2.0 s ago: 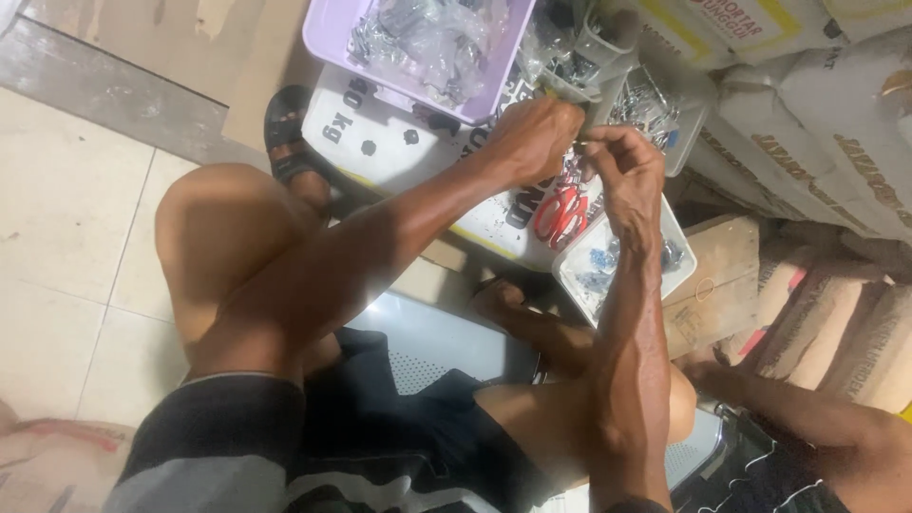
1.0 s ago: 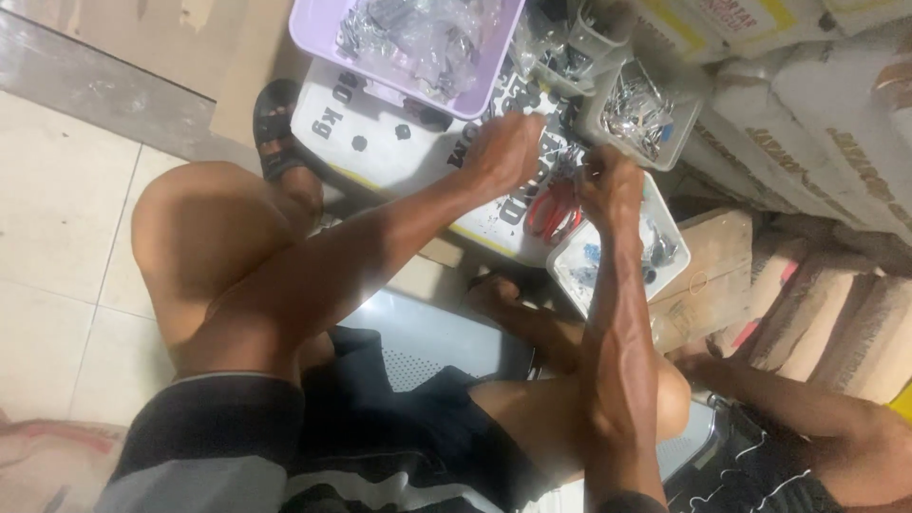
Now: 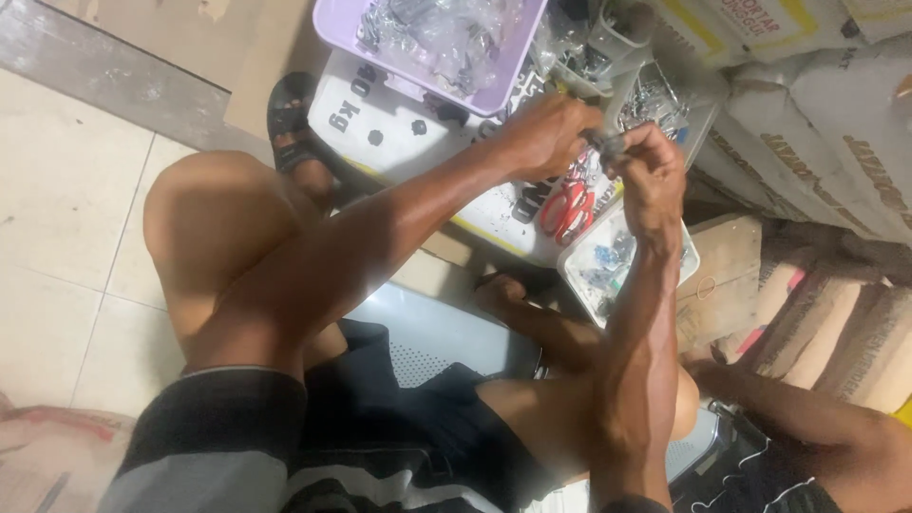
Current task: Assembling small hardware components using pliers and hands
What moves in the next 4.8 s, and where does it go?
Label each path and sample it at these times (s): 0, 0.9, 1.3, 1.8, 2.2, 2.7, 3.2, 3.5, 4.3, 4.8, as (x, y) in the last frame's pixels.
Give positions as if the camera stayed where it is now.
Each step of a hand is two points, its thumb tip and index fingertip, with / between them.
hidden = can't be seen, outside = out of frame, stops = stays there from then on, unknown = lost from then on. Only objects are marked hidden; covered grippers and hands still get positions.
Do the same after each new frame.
left hand: (584, 143)/(604, 148) (590, 122)/(582, 100) (534, 120)/(538, 146) (610, 73)/(610, 94) (604, 85)/(602, 110) (609, 92)/(604, 117) (604, 98)/(604, 116) (600, 99)/(596, 120) (541, 125)/(550, 142) (600, 114)/(597, 111)
right hand: (617, 155)/(621, 155) (586, 143)/(592, 140) (607, 159)/(615, 165) (575, 148)/(572, 158) (539, 142)/(542, 149) (551, 178)/(551, 186) (542, 146)/(545, 153) (545, 145)/(547, 164) (584, 144)/(594, 139) (600, 133)/(611, 129)

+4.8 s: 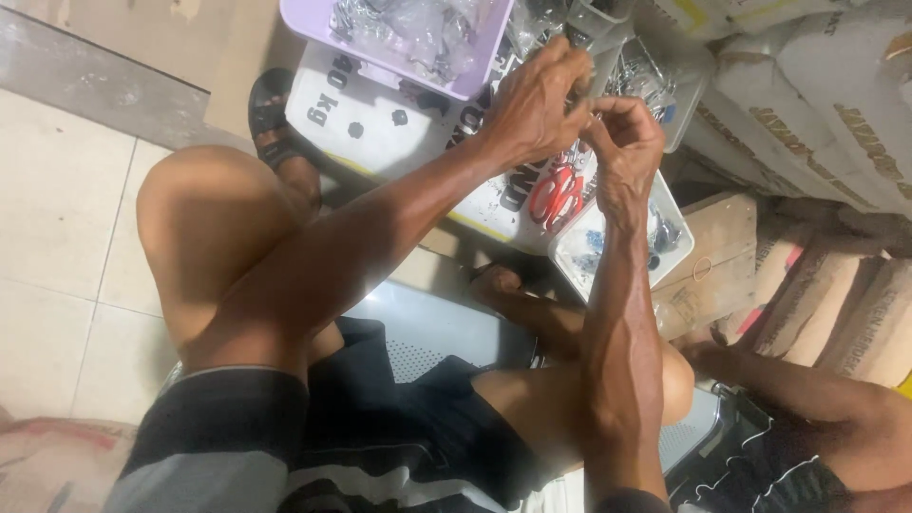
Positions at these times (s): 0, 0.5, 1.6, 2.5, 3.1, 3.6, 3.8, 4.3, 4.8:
left hand: (583, 94)/(580, 91) (563, 109)/(562, 129) (598, 36)/(599, 53) (560, 97)/(567, 111) (562, 86)/(564, 116) (551, 113)/(553, 129) (566, 107)/(563, 117) (588, 71)/(599, 83) (577, 60)/(587, 68)
right hand: (582, 113)/(594, 109) (574, 155)/(579, 148) (529, 119)/(531, 135) (596, 106)/(593, 110) (572, 119)/(580, 117) (566, 126)/(576, 125) (575, 131)/(588, 133) (573, 139)/(569, 146) (531, 129)/(542, 127)

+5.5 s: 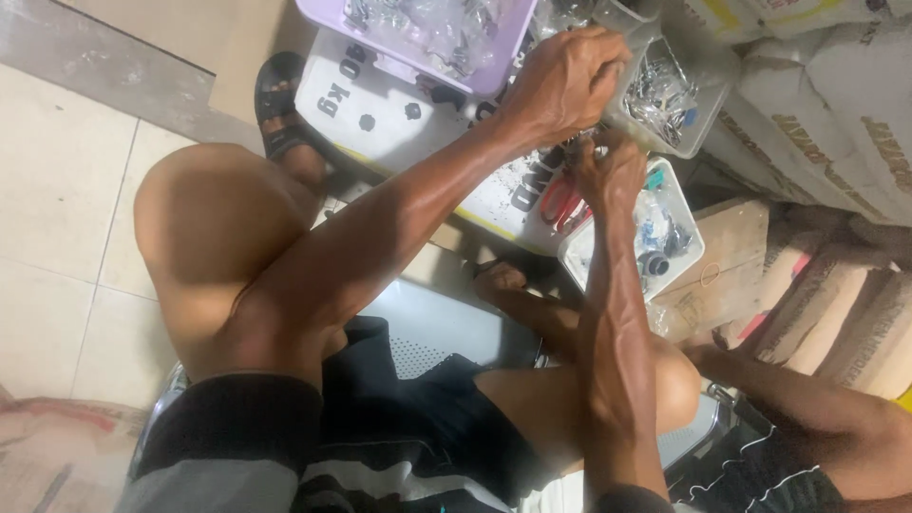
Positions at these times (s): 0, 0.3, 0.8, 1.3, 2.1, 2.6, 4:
small metal screw: hidden hidden (599, 130) (659, 163) (610, 145) (625, 133) hidden
left hand: (612, 61)/(618, 81) (613, 57)/(623, 59) (607, 101)/(602, 108) (603, 137)/(596, 150) (594, 123)/(590, 143) (614, 104)/(610, 109) (535, 162)/(533, 158)
right hand: (590, 140)/(591, 149) (530, 136)/(531, 149) (596, 134)/(594, 128) (662, 165)/(666, 159) (608, 149)/(613, 144) (617, 135)/(624, 126) (567, 170)/(568, 154)

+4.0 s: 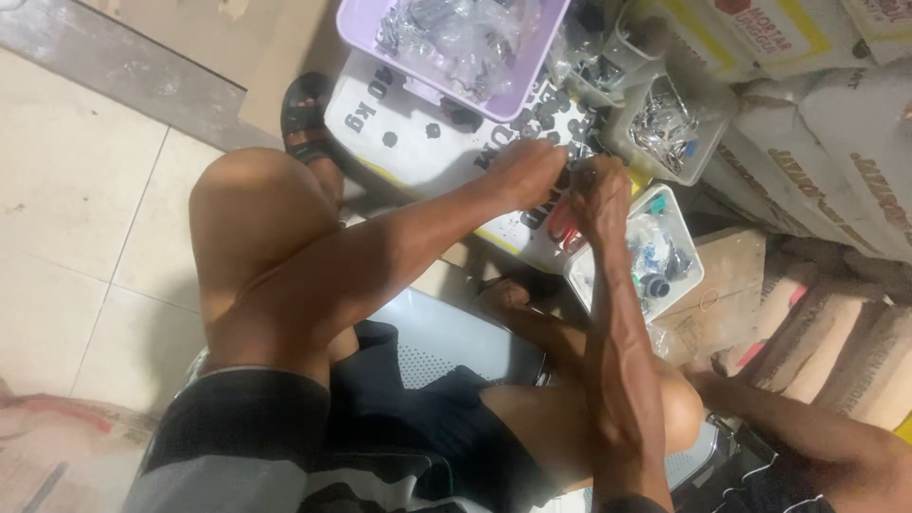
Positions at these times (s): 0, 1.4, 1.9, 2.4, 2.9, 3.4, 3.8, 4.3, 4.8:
small metal screw: hidden (620, 190) (623, 193) (586, 172) (590, 173) (602, 142) hidden hidden hidden
small black washer: hidden hidden hidden (559, 138) (567, 138) (595, 134) hidden hidden hidden
left hand: (544, 179)/(542, 176) (510, 160)/(508, 163) (512, 157)/(516, 152) (562, 142)/(568, 143) (571, 141)/(582, 139) (592, 130)/(598, 144) (613, 67)/(596, 114) (602, 137)/(618, 157) (552, 171)/(545, 168)
right hand: (573, 189)/(574, 174) (619, 188)/(617, 185) (628, 194)/(625, 191) (591, 184)/(586, 165) (596, 179)/(591, 165) (604, 145)/(610, 137) (567, 143)/(571, 148) (589, 175)/(587, 179) (578, 174)/(587, 175)

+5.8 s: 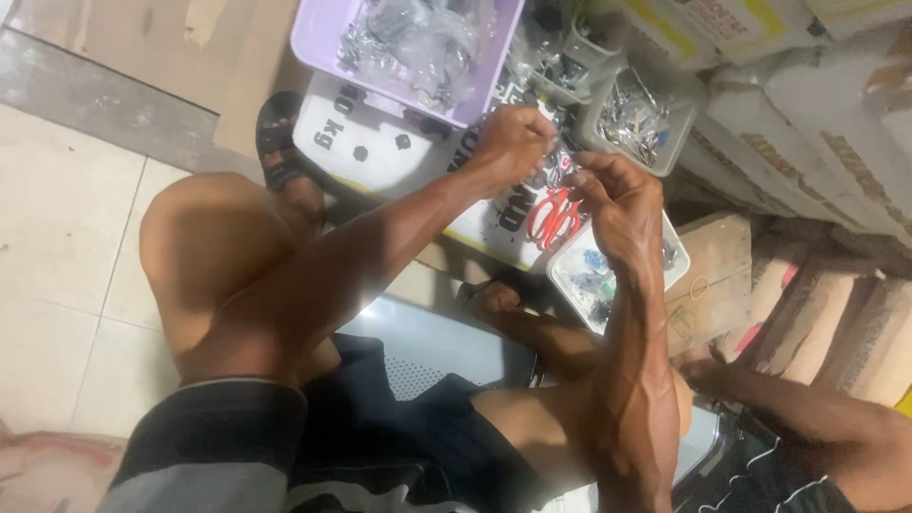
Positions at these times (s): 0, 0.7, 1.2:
small metal screw: (574, 165) (564, 163) (581, 140)
left hand: (543, 142)/(552, 133) (545, 140)/(554, 134) (574, 132)/(573, 142)
right hand: (581, 175)/(579, 159) (572, 165)/(567, 157) (574, 141)/(589, 124)

